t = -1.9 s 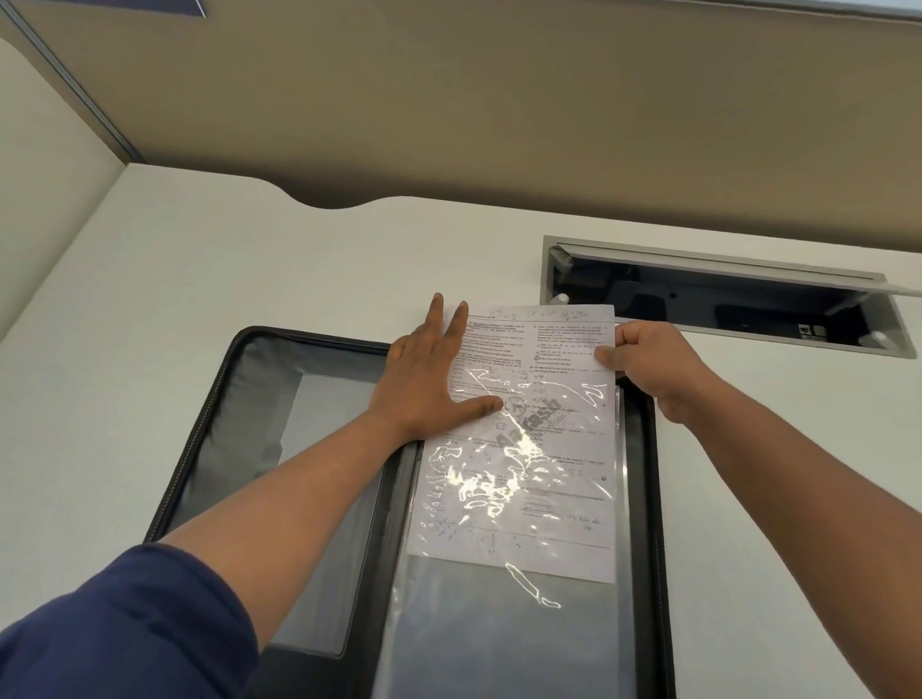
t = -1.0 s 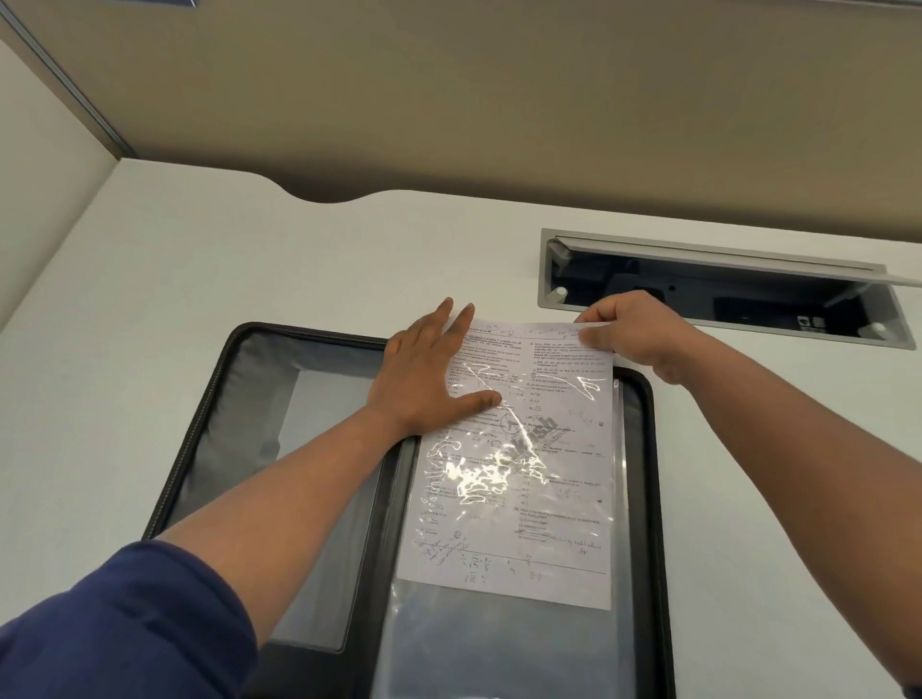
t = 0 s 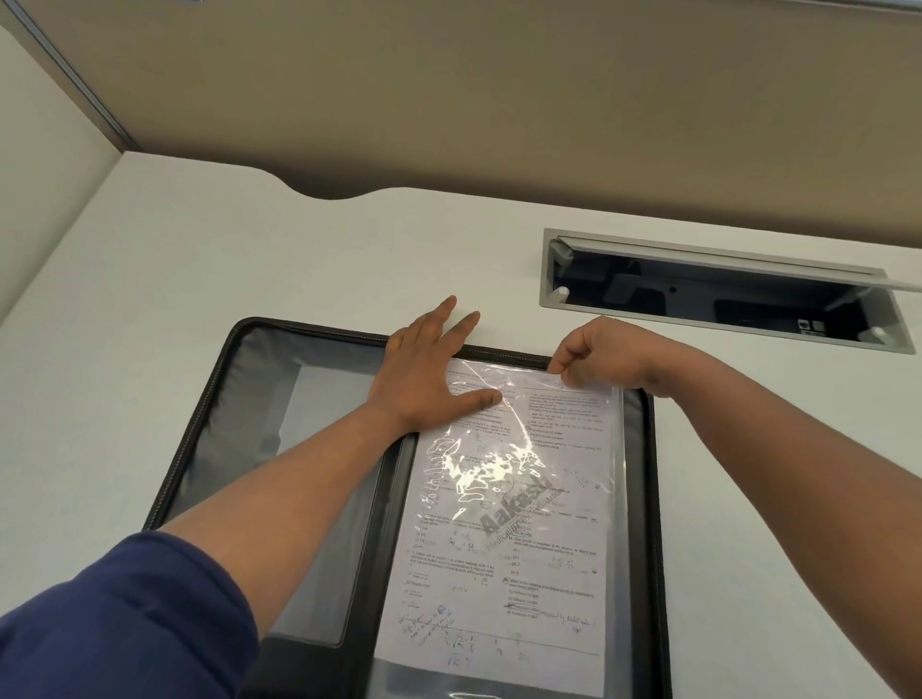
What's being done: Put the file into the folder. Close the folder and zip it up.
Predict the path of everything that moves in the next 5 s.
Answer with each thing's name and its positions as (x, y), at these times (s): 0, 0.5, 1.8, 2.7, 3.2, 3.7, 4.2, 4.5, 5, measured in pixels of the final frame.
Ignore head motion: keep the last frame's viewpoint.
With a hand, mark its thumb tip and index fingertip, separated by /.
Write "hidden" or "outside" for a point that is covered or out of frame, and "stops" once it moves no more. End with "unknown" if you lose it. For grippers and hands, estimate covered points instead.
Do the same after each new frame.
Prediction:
printed paper sheet: (510, 513) (513, 531) (518, 538) (518, 538) (518, 538) (518, 538) (518, 538) (518, 538) hidden
navy blue zippered folder: (398, 519) (398, 519) (398, 519) (398, 519) (398, 519) (408, 514) (397, 577) (457, 629) (544, 578)
left hand: (498, 392)/(473, 311) (497, 391)/(469, 310) (471, 684)/(458, 574) (390, 638)/(380, 539) (258, 598)/(199, 503) (227, 577)/(148, 497) (122, 515)/(87, 539) (324, 556)/(272, 583) (700, 660)/(621, 625)
right hand: (566, 381)/(550, 382) (560, 374)/(547, 378) (549, 655)/(571, 574) (501, 657)/(528, 573) (458, 609)/(486, 518) (535, 576)/(580, 519) (597, 573)/(616, 533) (617, 580)/(627, 549) (730, 607)/(673, 630)

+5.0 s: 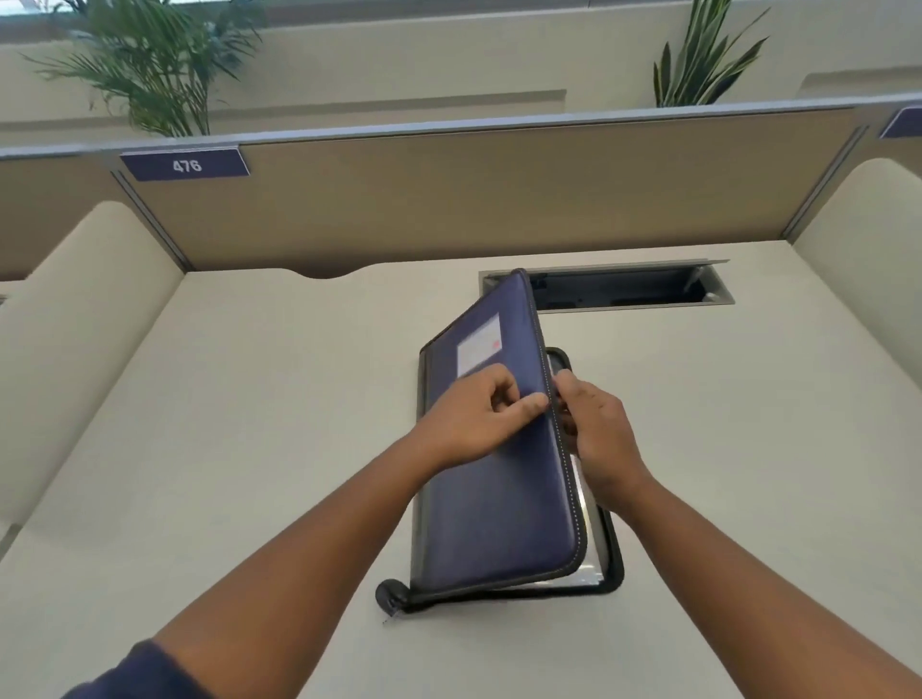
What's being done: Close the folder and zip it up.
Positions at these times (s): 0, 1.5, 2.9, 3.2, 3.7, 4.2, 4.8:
navy blue zippered folder: (497, 454) (507, 460) (497, 409) stops
left hand: (543, 402)/(513, 410) (455, 530)/(450, 473) (395, 545)/(405, 545) (397, 546)/(405, 549) (397, 544)/(405, 546) (393, 534)/(400, 533) (385, 528)/(392, 527)
right hand: (558, 382)/(542, 410) (536, 526)/(552, 480) (421, 582)/(432, 564) (406, 552)/(422, 561) (412, 545)/(423, 568) (438, 537)/(447, 559) (498, 530)/(507, 551)

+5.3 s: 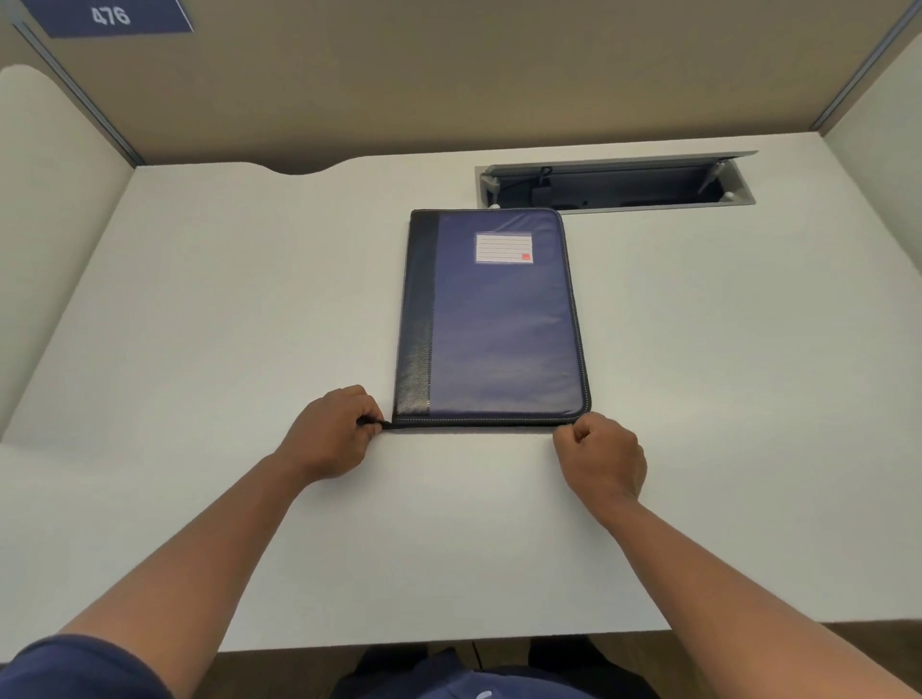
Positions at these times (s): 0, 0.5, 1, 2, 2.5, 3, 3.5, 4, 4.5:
navy blue zippered folder: (490, 313) (495, 311) (503, 318) (501, 341) (502, 342) (496, 351) (490, 355) (494, 354) (493, 363)
left hand: (373, 427)/(380, 428) (503, 435)/(498, 392) (544, 416)/(536, 424) (552, 444)/(543, 454) (564, 425)/(551, 396) (564, 302)/(535, 247) (556, 260)/(527, 243) (549, 253)/(519, 238) (542, 252)/(520, 238)
right hand: (572, 435)/(580, 453) (581, 436)/(581, 451) (579, 430)/(575, 443) (601, 388)/(600, 399) (589, 388)/(589, 391) (593, 382)/(588, 379) (591, 387)/(591, 385) (589, 338)/(588, 338) (578, 280)/(576, 283)

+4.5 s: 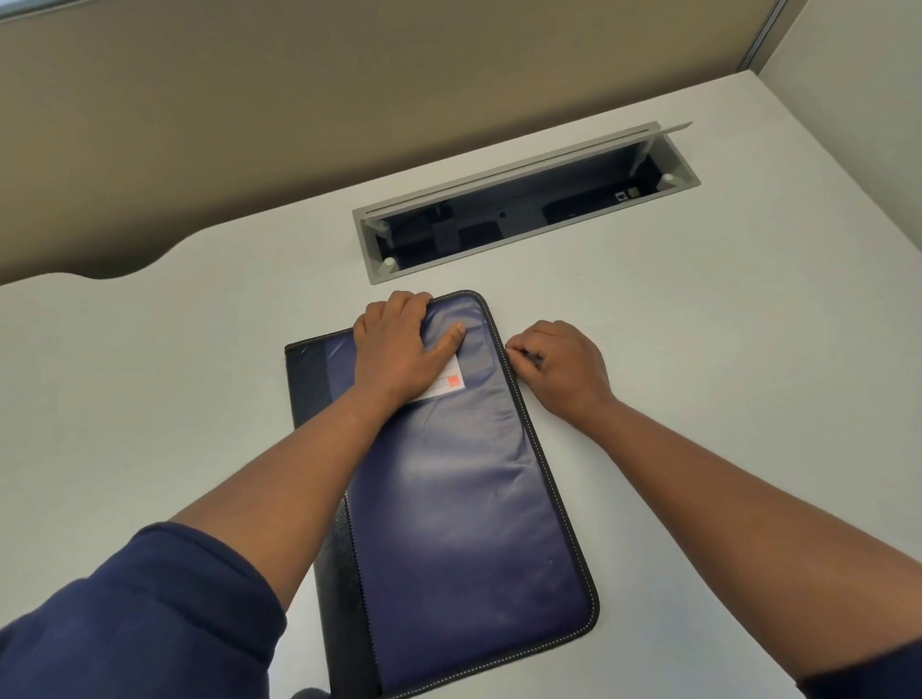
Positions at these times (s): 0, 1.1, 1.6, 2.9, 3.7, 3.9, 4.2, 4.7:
navy blue zippered folder: (429, 489) (434, 476) (434, 478) (435, 485) (425, 498) (424, 504) (422, 524) (415, 489)
left hand: (456, 325)/(427, 304) (463, 293)/(455, 310) (460, 297)/(440, 307) (291, 345)/(287, 348) (317, 498)/(302, 474) (326, 564)/(308, 532) outside/(333, 592) (408, 672)/(327, 550)
right hand: (511, 350)/(509, 354) (460, 293)/(451, 287) (460, 313)/(464, 288) (462, 313)/(458, 302) (506, 482)/(511, 422) (523, 548)/(526, 487) (521, 695)/(524, 563) (517, 612)/(514, 506)

